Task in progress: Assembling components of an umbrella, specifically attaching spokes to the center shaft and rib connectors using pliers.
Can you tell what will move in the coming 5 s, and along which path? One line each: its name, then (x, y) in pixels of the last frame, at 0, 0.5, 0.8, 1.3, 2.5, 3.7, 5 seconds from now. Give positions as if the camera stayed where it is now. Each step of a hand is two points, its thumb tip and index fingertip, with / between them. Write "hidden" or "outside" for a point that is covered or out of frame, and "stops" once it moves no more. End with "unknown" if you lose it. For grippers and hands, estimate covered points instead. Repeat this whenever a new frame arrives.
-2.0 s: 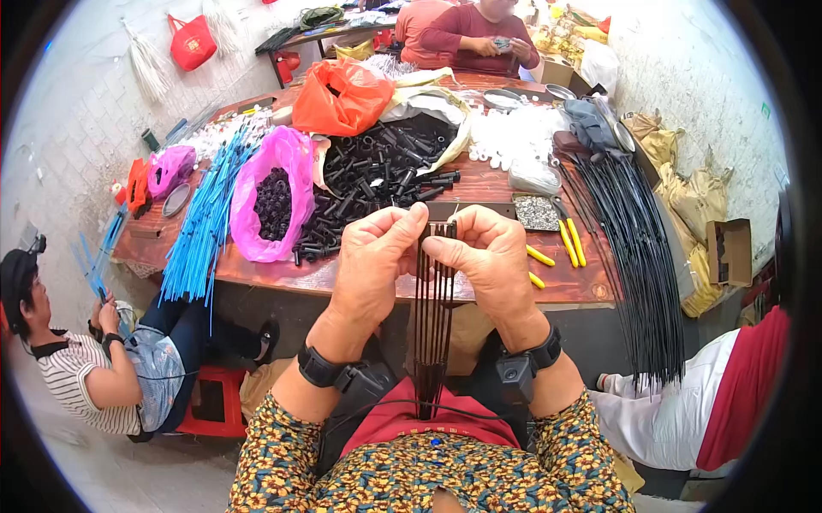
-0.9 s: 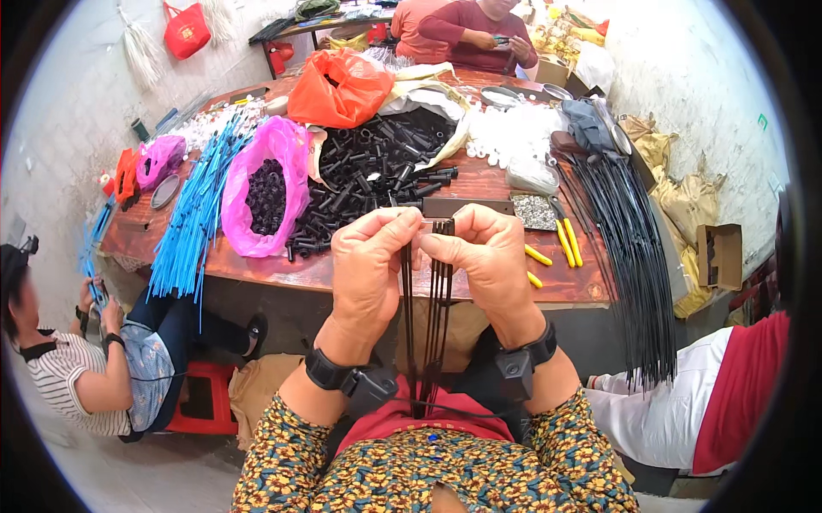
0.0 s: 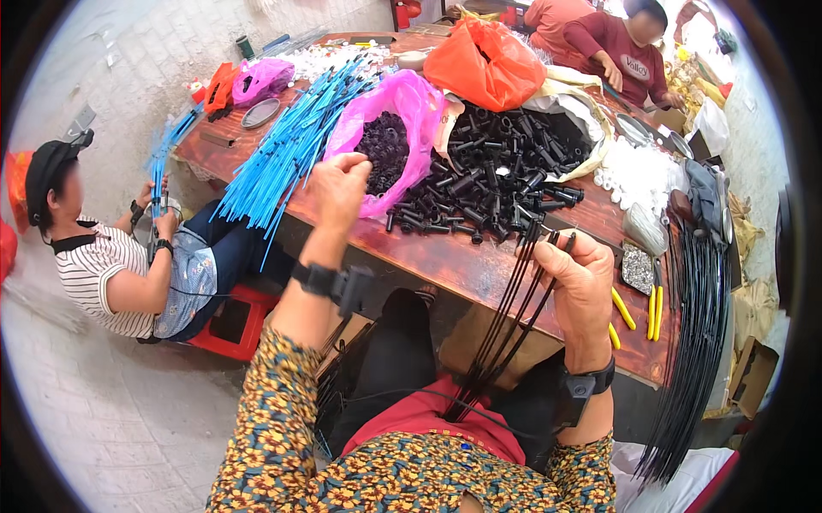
bundle of black umbrella ribs threaded on wire: (506, 327) (525, 334) (529, 354) (540, 367) (539, 357) (533, 357) (537, 362)
small black plastic notch cap: hidden hidden (510, 216) (554, 230) (572, 229) (564, 235) (573, 254)
left hand: (377, 167)/(374, 162) (397, 164)/(396, 155) (508, 225)/(513, 198) (539, 235)/(558, 208) (575, 216)/(582, 214) (558, 246)/(568, 226) (564, 263)/(577, 238)
right hand: (540, 246)/(541, 249) (552, 262)/(555, 264) (548, 282)/(551, 287) (559, 304)/(562, 307) (560, 277)/(560, 282) (548, 274)/(554, 284) (590, 276)/(560, 285)

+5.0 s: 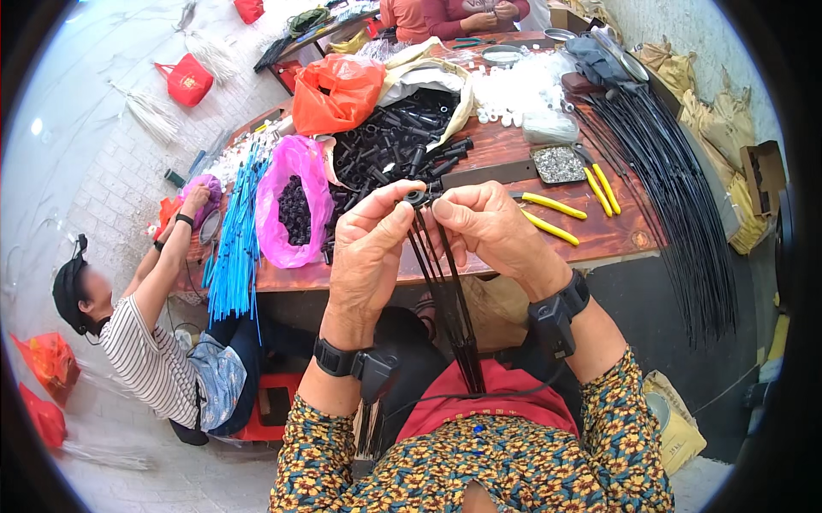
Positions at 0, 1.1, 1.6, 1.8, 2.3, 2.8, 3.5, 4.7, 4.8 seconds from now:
bundle of black umbrella ribs threaded on wire: (447, 298) (451, 315) (443, 324) (449, 326) (451, 304) (456, 300) (448, 303) (432, 327) (437, 324)
small black plastic notch cap: (416, 198) (405, 233) (392, 241) (400, 247) (424, 193) (442, 187) (438, 197) (411, 266) (415, 264)
left hand: (408, 208)/(416, 183) (382, 242)/(426, 228) (371, 252)/(416, 230) (383, 259)/(425, 234) (398, 202)/(403, 182) (429, 199)/(434, 200) (439, 220)/(463, 194) (382, 272)/(431, 290) (387, 261)/(432, 283)
right hand: (439, 203)/(427, 226) (417, 250)/(439, 264) (403, 256)/(425, 273) (411, 263)/(424, 278) (421, 229)/(450, 228) (444, 206)/(461, 227) (452, 212)/(425, 233) (436, 267)/(444, 251) (438, 263)/(445, 262)

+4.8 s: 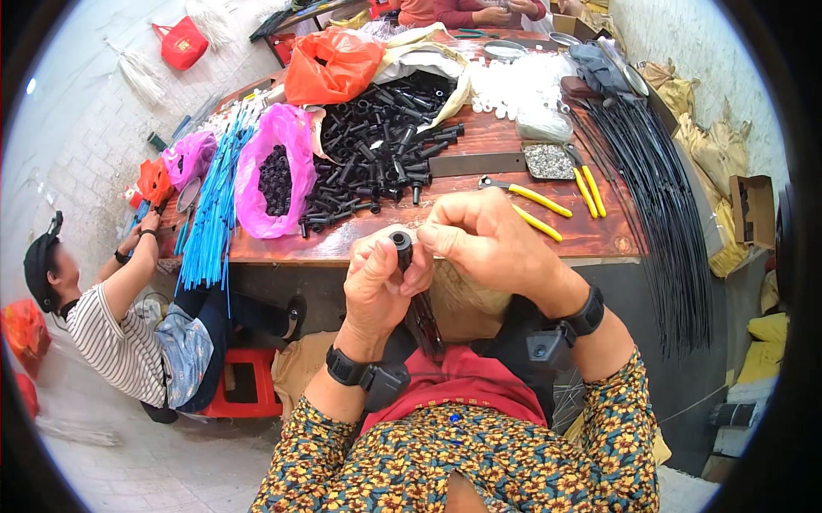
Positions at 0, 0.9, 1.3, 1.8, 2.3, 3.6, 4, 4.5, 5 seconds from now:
bundle of black umbrella ribs threaded on wire: (419, 305) (416, 309) (385, 294) (401, 304) (408, 320) (400, 315) (397, 303) (393, 297) (395, 295)
small black plastic notch cap: (401, 241) (388, 267) (382, 278) (387, 260) (397, 280) (383, 276) (390, 259) (378, 245) (384, 240)
yellow-handled cutting pliers: (524, 204) (524, 204) (516, 218) (439, 265) (457, 268) (453, 266) (465, 277) (436, 250) (463, 249)
left hand: (372, 236)/(416, 263) (412, 271)/(413, 307) (362, 258)/(392, 291) (362, 233)/(415, 235) (395, 263)/(426, 249) (422, 308)/(429, 258) (392, 256)/(429, 248) (337, 208)/(415, 224) (350, 205)/(422, 220)
right hand: (424, 243)/(431, 242) (470, 265)/(474, 256) (506, 227)/(518, 222) (456, 284)/(448, 240) (467, 259)/(459, 227) (480, 286)/(470, 243) (494, 308)/(488, 280) (466, 270)/(452, 206) (475, 259)/(474, 238)

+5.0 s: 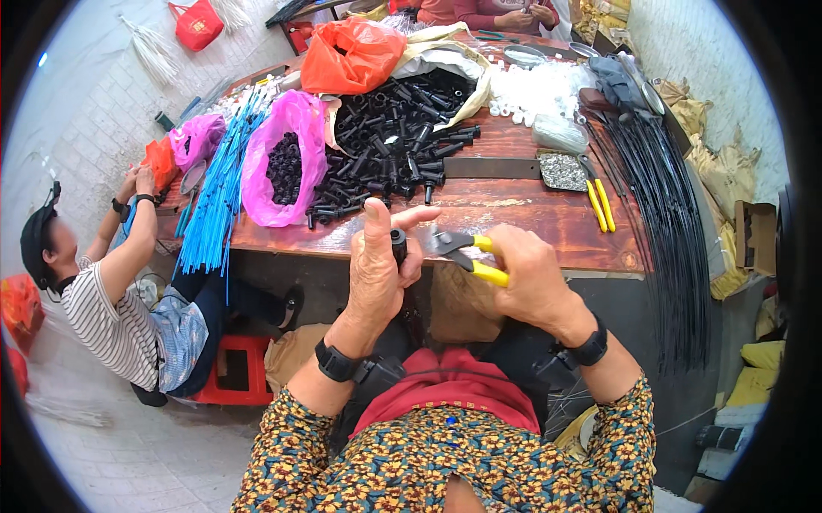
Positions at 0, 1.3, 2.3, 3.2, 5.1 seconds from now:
bundle of black umbrella ribs threaded on wire: (405, 295) (421, 299) (420, 300) (417, 301) (405, 313)
small black plastic notch cap: (397, 239) (416, 248) (419, 245) (420, 246) (391, 260)
yellow-handled cutting pliers: (478, 254) (535, 152) (497, 199) (483, 197) (451, 265)
left hand: (366, 200)/(436, 220) (400, 246)/(435, 256) (402, 232)/(442, 225) (404, 237)/(439, 218) (375, 226)/(425, 240)
right hand: (486, 264)/(487, 242) (551, 170)/(555, 162) (459, 248)/(461, 216) (442, 247)/(440, 222) (481, 271)/(483, 244)

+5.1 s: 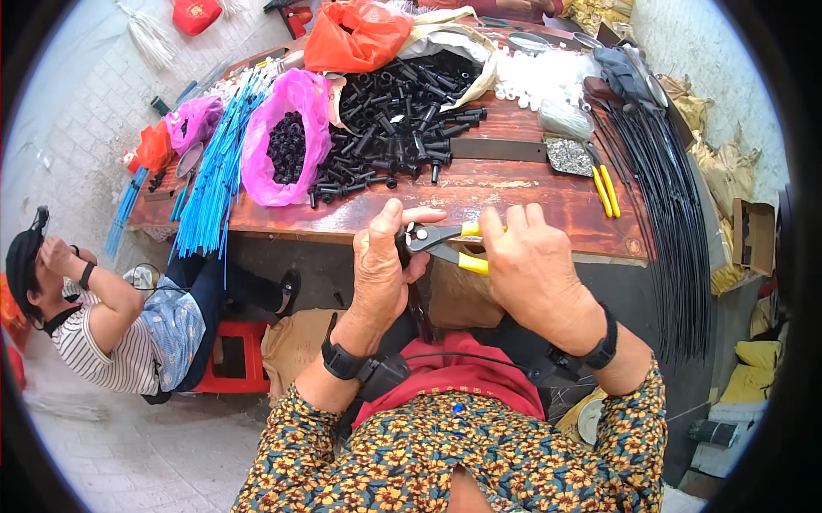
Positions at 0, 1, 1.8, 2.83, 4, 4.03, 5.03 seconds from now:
bundle of black umbrella ribs threaded on wire: (416, 292) (411, 291) (429, 277) (204, 342) hidden hidden hidden
small black plastic notch cap: (403, 237) (399, 226) (418, 213) (122, 293) hidden hidden hidden
yellow-handled cutting pliers: (462, 245) (471, 236) (482, 227) (545, 190) (557, 203) stops
left hand: (387, 201)/(437, 219) (376, 187)/(437, 210) (398, 176)/(453, 213) (99, 277)/(139, 284) (310, 443)/(317, 446) (312, 449)/(319, 451) (276, 420)/(279, 420)
right hand: (493, 252)/(496, 225) (516, 240)/(517, 226) (518, 233)/(526, 218) (548, 198)/(551, 176) (528, 288)/(534, 283) (526, 287)/(532, 282) (521, 265)/(521, 259)

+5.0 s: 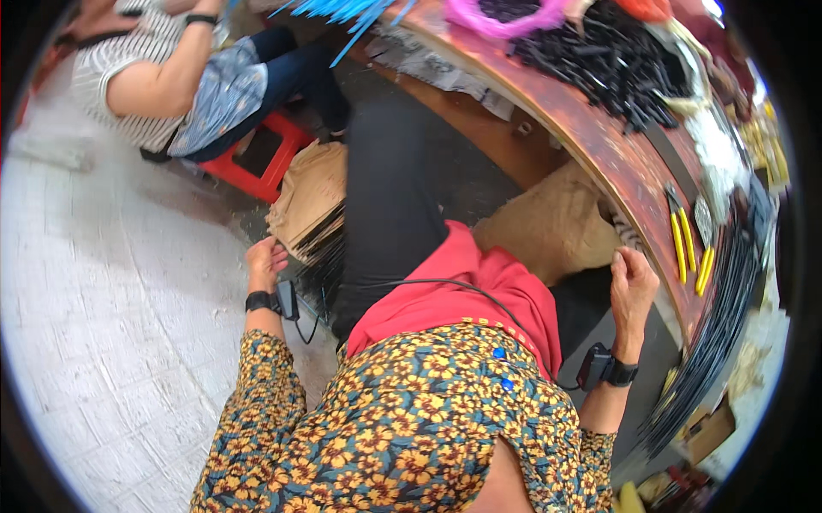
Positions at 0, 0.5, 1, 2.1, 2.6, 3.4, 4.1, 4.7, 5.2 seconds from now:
yellow-handled cutting pliers: (681, 233) (681, 233) (681, 233) (681, 233) (681, 233) (681, 233) (681, 233) (670, 232) (716, 273)
bunch of loose black umbrella ribs: hidden hidden hidden hidden (707, 325) (721, 322) (763, 343) hidden (770, 265)
left hand: (273, 236)/(275, 238) (274, 223)/(277, 226) (285, 204)/(286, 213) (385, 122)/(387, 125) (418, 104)/(420, 105) (573, 135)/(575, 135) (668, 253)/(675, 236) (654, 286)/(672, 264) (717, 273)/(713, 277)
right hand: (619, 258)/(620, 254) (624, 286)/(624, 282) (667, 284)/(667, 284) (698, 312)/(712, 325) (707, 324)/(707, 325) (715, 331)/(716, 329) unknown

